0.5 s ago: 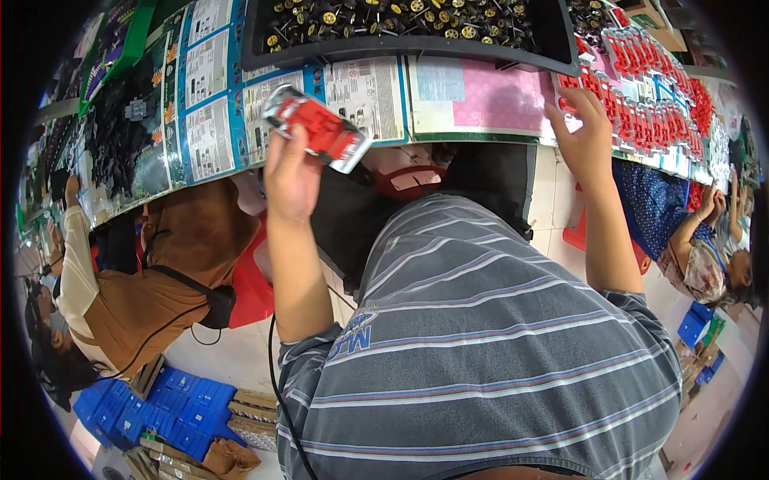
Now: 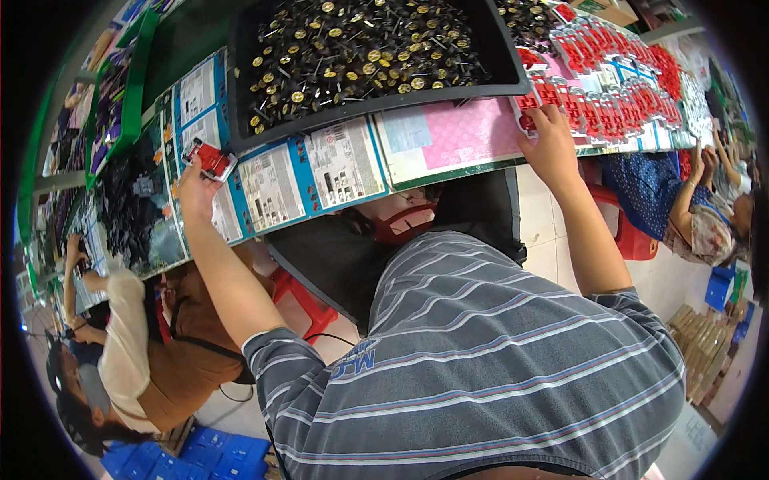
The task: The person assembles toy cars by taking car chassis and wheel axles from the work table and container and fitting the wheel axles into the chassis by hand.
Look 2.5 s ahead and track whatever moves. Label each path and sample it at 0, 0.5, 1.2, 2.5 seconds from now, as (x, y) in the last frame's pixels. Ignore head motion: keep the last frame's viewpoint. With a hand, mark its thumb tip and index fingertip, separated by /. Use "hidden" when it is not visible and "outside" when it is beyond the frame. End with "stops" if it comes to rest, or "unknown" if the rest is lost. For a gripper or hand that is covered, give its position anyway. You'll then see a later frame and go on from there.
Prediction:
left hand: (195, 156)/(206, 156) (222, 172)/(213, 170) (326, 174)/(324, 174) (402, 161)/(406, 159)
right hand: (528, 135)/(531, 114) (501, 50)/(509, 32) (428, 61)/(431, 27) (467, 1)/outside

